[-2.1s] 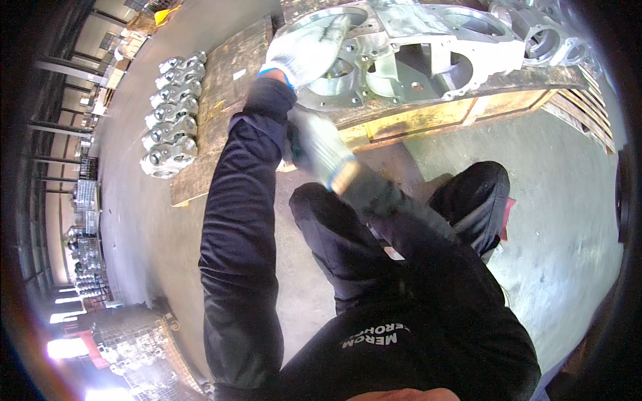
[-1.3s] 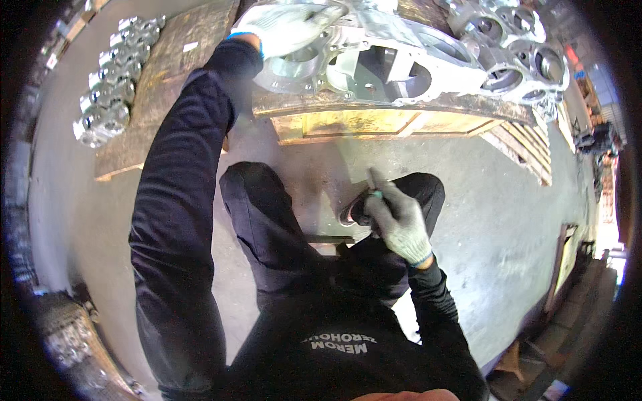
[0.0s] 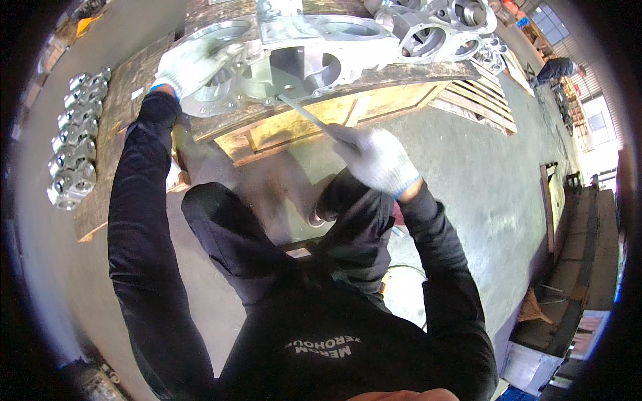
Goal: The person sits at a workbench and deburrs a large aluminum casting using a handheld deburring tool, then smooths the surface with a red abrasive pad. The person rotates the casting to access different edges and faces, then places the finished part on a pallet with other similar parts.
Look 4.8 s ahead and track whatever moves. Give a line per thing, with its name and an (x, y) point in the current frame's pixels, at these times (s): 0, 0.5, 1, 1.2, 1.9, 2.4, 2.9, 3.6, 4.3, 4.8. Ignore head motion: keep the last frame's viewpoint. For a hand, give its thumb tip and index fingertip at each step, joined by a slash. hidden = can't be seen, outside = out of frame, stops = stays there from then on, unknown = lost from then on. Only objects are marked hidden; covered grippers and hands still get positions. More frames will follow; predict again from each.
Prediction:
large aluminum casting: (281, 58) (258, 57) (216, 55) (193, 61) (282, 58) (286, 47) (283, 37) (281, 47) stops
metal hand file: (313, 120) (403, 237) (409, 225) (398, 227) stops
blue-handled deburring tool: hidden (394, 231) (394, 231) (397, 231) (396, 216) (394, 34) (376, 17) (300, 101) (262, 132) (267, 95)
left hand: (232, 56)/(225, 44) (197, 47)/(196, 42) (135, 57)/(138, 50) (113, 65)/(118, 56) (213, 58)/(206, 56) (207, 33)/(196, 39) (223, 42)/(221, 48) (239, 70)/(231, 77) (238, 71)/(233, 68) (220, 73)/(221, 66)
right hand: (342, 147)/(332, 129) (387, 252)/(393, 252) (386, 241)/(390, 247) (389, 237)/(398, 234) (394, 218)/(403, 221) (378, 32)/(398, 28) (360, 13)/(382, 3) (291, 106)/(302, 91) (250, 131)/(258, 138) (261, 115)/(259, 110)

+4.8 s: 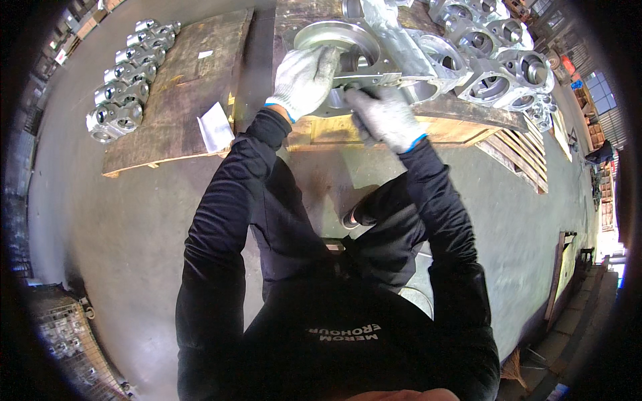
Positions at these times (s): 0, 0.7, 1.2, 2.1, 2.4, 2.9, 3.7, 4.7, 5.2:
large aluminum casting: (391, 60) (391, 59) (388, 48) (386, 46) (392, 49) (398, 50) (395, 52) (398, 51) (401, 50)
blue-handled deburring tool: (359, 93) (355, 127) (408, 39) (403, 58) (419, 83) (479, 91) (473, 88) (448, 98) (457, 99)
left hand: (332, 60)/(330, 54) (342, 62)/(336, 50) (373, 74)/(357, 70) (372, 76)/(361, 58) (369, 74)/(357, 66) (367, 73)/(356, 67) stops
right hand: (352, 109)/(350, 103) (347, 124)/(348, 124) (402, 39)/(407, 33) (400, 59)/(405, 52) (415, 88)/(418, 75) (475, 86)/(481, 85) (470, 84)/(476, 84) (443, 94)/(453, 94) (454, 94)/(461, 91)

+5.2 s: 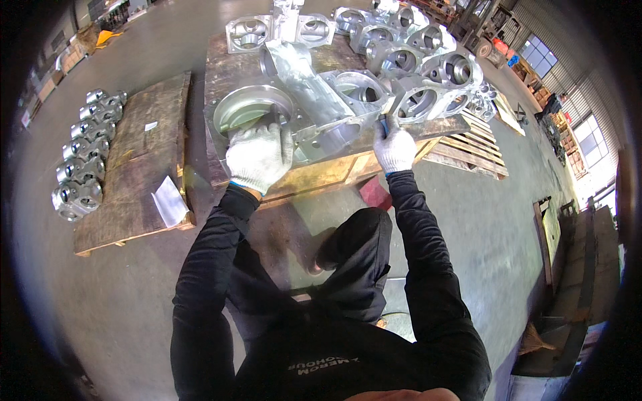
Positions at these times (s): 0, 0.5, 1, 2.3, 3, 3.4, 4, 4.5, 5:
large aluminum casting: (313, 100) (310, 98) (309, 101) (283, 108) (263, 120) (256, 117) (260, 125) (256, 133) (246, 137)
blue-handled deburring tool: (384, 127) (373, 132) (364, 135) (297, 101) hidden hidden hidden hidden hidden
left hand: (285, 130)/(274, 134) (287, 132)/(274, 136) (286, 131)/(276, 137) (292, 133)/(276, 132) (302, 135)/(284, 133) (301, 140)/(285, 137) (295, 147)/(288, 125) (290, 143)/(288, 132) (296, 130)/(287, 105)
right hand: (379, 124)/(387, 118) (368, 128)/(377, 122) (358, 133)/(366, 120) (285, 107)/(288, 85) (227, 95)/(222, 95) (228, 97)/(220, 94) (221, 101)/(218, 98) (232, 120)/(225, 117) (244, 138)/(229, 132)

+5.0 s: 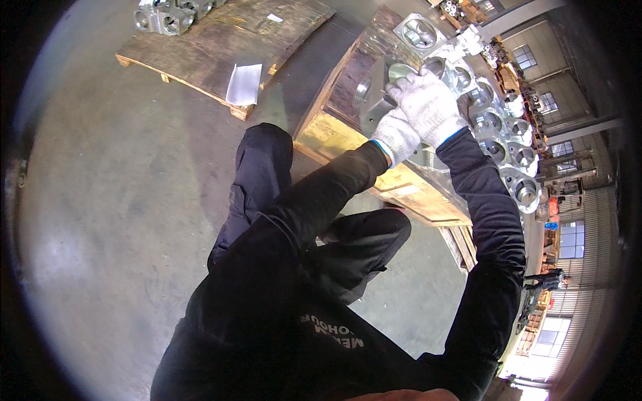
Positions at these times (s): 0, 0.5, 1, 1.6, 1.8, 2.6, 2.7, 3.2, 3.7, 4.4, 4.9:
large aluminum casting: (386, 100) (434, 122) (446, 122) (435, 124) (429, 127) (429, 134) (431, 138) (443, 133) (435, 131) (416, 120) (462, 145)
blue-handled deburring tool: hidden (459, 145) (428, 157) (481, 161) (487, 150) (484, 149) (485, 154) (477, 180) (477, 199) (466, 179) (418, 183)
left hand: (423, 130)/(432, 111) (409, 130)/(418, 108) (398, 105)/(398, 98) (397, 65)/(373, 40) (376, 79)/(353, 59) (376, 95)/(368, 79) (368, 88)/(363, 75) (394, 55)/(394, 45) (375, 37)/(371, 42) (324, 51)/(333, 55) (501, 107)/(512, 96)
right hand: (401, 102)/(392, 87) (450, 139)/(461, 127) (424, 149)/(435, 145) (472, 153)/(479, 155) (482, 143)/(481, 151) (480, 140)/(476, 151) (481, 144)/(476, 153) (478, 170)/(478, 175) (478, 189)/(481, 190) (467, 171)/(473, 173) (418, 176)/(417, 179)

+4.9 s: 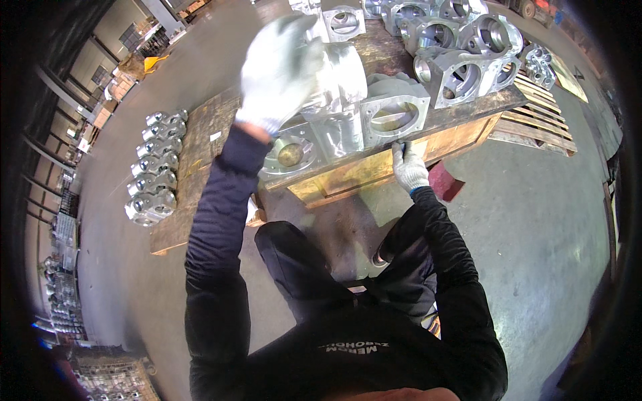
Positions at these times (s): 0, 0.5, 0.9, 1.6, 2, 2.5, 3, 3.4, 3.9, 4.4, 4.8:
large aluminum casting: (336, 125) (336, 123) (342, 122) (343, 125) (345, 123) (327, 131) (304, 120) (306, 119) (315, 112) stops
blue-handled deburring tool: (403, 149) (383, 150) (385, 119) (422, 140) (388, 155) (387, 169) (385, 184) (388, 168) (396, 166) (391, 148) (402, 143)
left hand: (315, 47)/(308, 23) (358, 70)/(342, 46) (372, 60)/(340, 37) (355, 62)/(331, 44) (368, 57)/(344, 39) (352, 63)/(337, 49) (248, 64)/(245, 46) (244, 54)/(250, 45) (245, 55)/(250, 43) (245, 49)/(249, 38) (238, 53)/(245, 39)
right hand: (395, 146)/(402, 146) (378, 144)/(385, 152) (373, 122)/(376, 130) (417, 134)/(420, 133) (380, 151)/(385, 149) (443, 103)/(439, 102) (371, 184)/(382, 169) (386, 172)/(388, 157) (387, 159)/(392, 155) (382, 153)/(393, 152) (398, 144)/(402, 144)

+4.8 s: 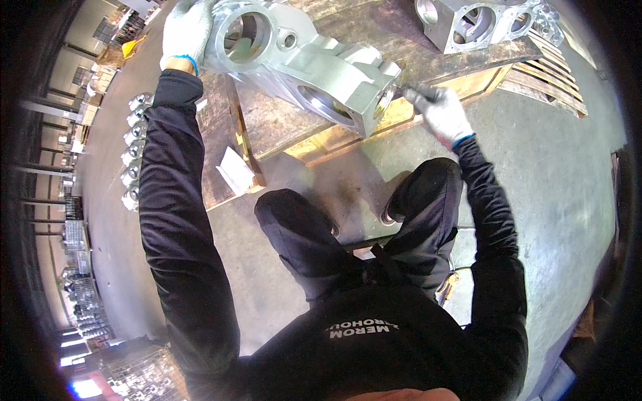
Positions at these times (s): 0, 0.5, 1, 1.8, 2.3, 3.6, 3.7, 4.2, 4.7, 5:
large aluminum casting: (301, 65) (302, 61) (289, 69) (292, 72) (290, 71) (297, 73) (288, 73) (301, 69) (299, 74) (297, 73)
blue-handled deburring tool: (409, 94) (401, 76) (311, 29) (267, 2) (307, 51) (345, 160) (348, 153) (355, 123) (337, 164) (343, 123)
left hand: (199, 16)/outside (218, 2)/outside outside outside/(213, 1) outside/(211, 1) outside outside (268, 76)/(258, 86) (269, 83)/(259, 85) (266, 81)/(258, 84)
right hand: (405, 96)/(409, 95) (393, 75)/(392, 62) (305, 34)/(301, 13) (254, 14)/(264, 0) (296, 55)/(304, 42) (334, 159)/(340, 152) (335, 161)/(341, 142) (352, 126)/(351, 107) (334, 168)/(338, 160) (335, 129)/(340, 116)

